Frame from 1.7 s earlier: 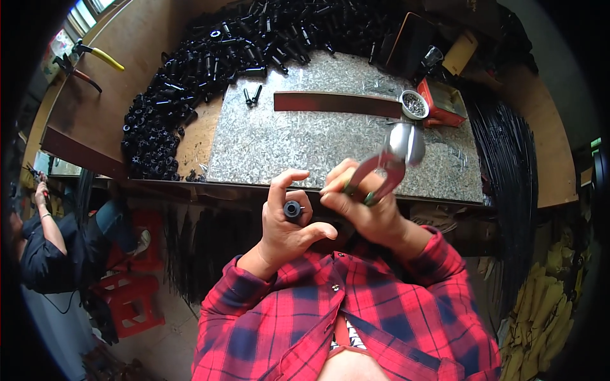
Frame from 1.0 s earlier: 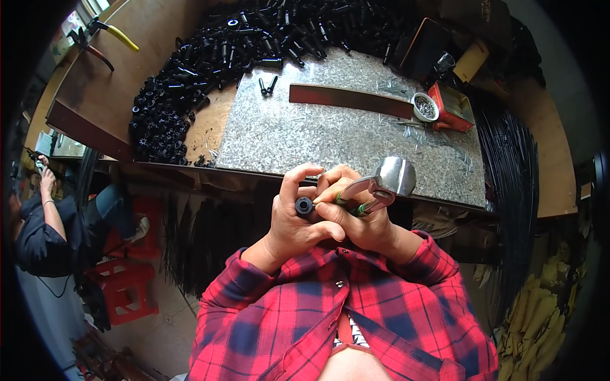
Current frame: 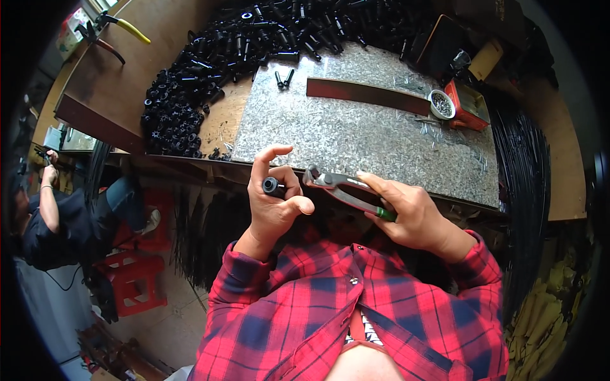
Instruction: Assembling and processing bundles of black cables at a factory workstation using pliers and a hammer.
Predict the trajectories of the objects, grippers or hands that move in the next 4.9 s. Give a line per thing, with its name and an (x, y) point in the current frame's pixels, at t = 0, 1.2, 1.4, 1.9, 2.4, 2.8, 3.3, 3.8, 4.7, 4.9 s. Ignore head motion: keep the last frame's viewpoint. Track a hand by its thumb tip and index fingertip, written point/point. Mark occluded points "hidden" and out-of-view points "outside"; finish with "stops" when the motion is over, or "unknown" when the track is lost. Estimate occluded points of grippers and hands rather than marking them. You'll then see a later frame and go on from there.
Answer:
green-handled end-cutting pliers: (348, 191) (357, 196) (358, 197) (359, 208) (400, 148) (396, 137) (413, 145) stops
black rib bundle with round plastic hub: (272, 186) (298, 184) (296, 184) (302, 192) (143, 216) (122, 215) hidden hidden hidden hidden
left hand: (315, 210)/(287, 146) (348, 205)/(310, 153) (345, 210)/(309, 152) (345, 201)/(327, 164) (37, 269)/(39, 205) (104, 217)/(119, 180) (220, 194)/(211, 180) (242, 184)/(237, 177) (244, 192)/(240, 180) (244, 191)/(243, 182)
right hand: (371, 214)/(364, 176) (390, 209)/(373, 171) (390, 208)/(375, 172) (394, 225)/(374, 188) (414, 176)/(417, 137) (419, 163)/(424, 137) (508, 200)/(511, 195) (513, 205)/(516, 203) (538, 185)/(542, 192) (539, 182)/(545, 190)

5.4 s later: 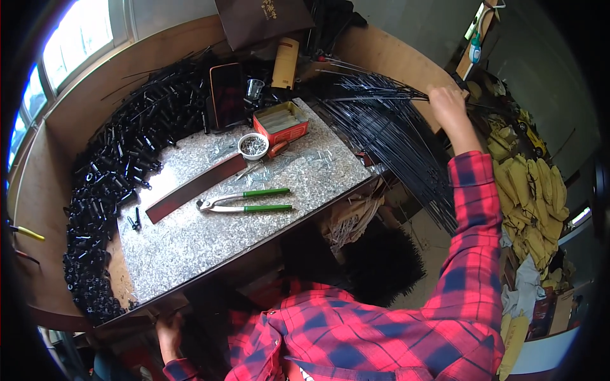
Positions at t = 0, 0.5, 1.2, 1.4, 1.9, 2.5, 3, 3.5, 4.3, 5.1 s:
bundle of thin black hinged ribs: (400, 94) (388, 57) (397, 37) (341, 35) (169, 162) (160, 178) (123, 206) (123, 209) (131, 213) (97, 230)
left hand: (179, 316)/(172, 309) (184, 317)/(178, 311) (155, 266)/(136, 237) (136, 229)/(107, 200) (85, 214)/(76, 190) (140, 239)/(116, 188) (178, 225)/(95, 183) (165, 216)/(99, 191) (165, 218)/(126, 185) (131, 229)/(107, 208)
right hand: (434, 98)/(433, 98) (420, 78)/(420, 74) (422, 64)/(427, 63) (373, 75)/(383, 74) (239, 155)/(263, 132) (210, 169)/(230, 150) (171, 201)/(172, 185) (143, 219)/(139, 189) (79, 145)/(115, 136) (114, 208)/(119, 191)

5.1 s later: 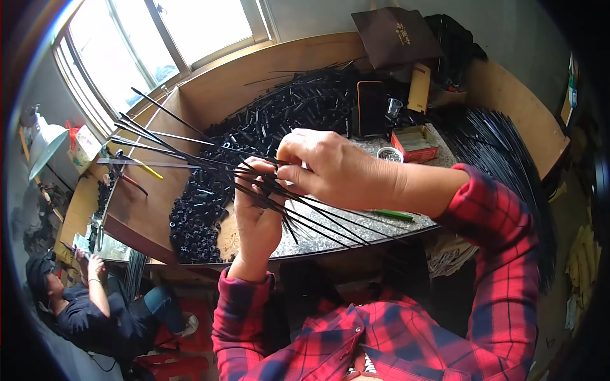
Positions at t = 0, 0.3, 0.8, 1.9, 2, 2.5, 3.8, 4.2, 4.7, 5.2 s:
bundle of thin black hinged ribs: (255, 181) (250, 181) (256, 187) (287, 169) (291, 166) (303, 183) (333, 213) (335, 210) (336, 209) (332, 205)
left hand: (284, 191)/(269, 168) (271, 188)/(253, 164) (284, 192)/(260, 155) (296, 168)/(302, 150) (301, 165)/(308, 149) (322, 189)/(332, 174) (353, 259)/(345, 218) stops
right hand: (283, 169)/(289, 159) (288, 183)/(293, 173) (299, 195)/(303, 193) (367, 223)/(364, 216) (361, 236)/(356, 228) (357, 261)/(364, 265) (372, 253)/(373, 258) (391, 150)/(393, 154) (419, 147)/(418, 140) (420, 137)/(422, 133)

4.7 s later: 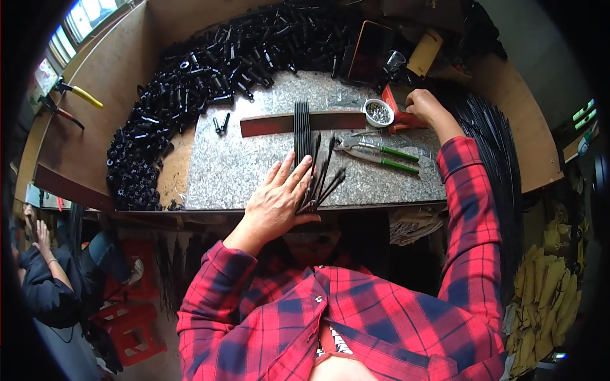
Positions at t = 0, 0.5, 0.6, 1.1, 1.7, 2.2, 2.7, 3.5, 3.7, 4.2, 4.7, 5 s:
bundle of thin black hinged ribs: (304, 157) (300, 152) stops
thin metal wire: hidden hidden hidden hidden hidden hidden hidden hidden hidden hidden (372, 77) (320, 99)
right hand: (409, 110)/(410, 103) (415, 101)/(418, 97) (409, 91)/(410, 88) (332, 112)/(323, 107) (331, 111)/(325, 108) (327, 106)/(325, 105) (324, 105)/(321, 105) (318, 105)/(315, 106) (319, 102)/(312, 98) (415, 105)/(413, 104) (389, 85)/(386, 82) (338, 100)/(329, 97)

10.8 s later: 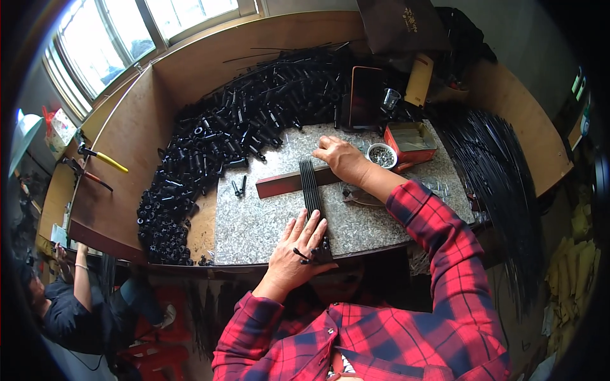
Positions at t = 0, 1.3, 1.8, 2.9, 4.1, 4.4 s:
bundle of thin black hinged ribs: (312, 201) (305, 213) (317, 229) (321, 228) (321, 235) (322, 242)
thin metal wire: hidden hidden (369, 222) (351, 232) (365, 240) (358, 250)
left hand: (334, 266)/(325, 220) (338, 282)/(330, 218) (343, 260)/(349, 236) (333, 244)/(338, 227) (338, 251)/(346, 235) (351, 265)/(352, 241)
right hand: (326, 156)/(320, 156) (400, 131)/(405, 129) (393, 223)/(383, 217) (385, 239)/(369, 230) (394, 240)/(382, 238) (386, 253)/(372, 246)

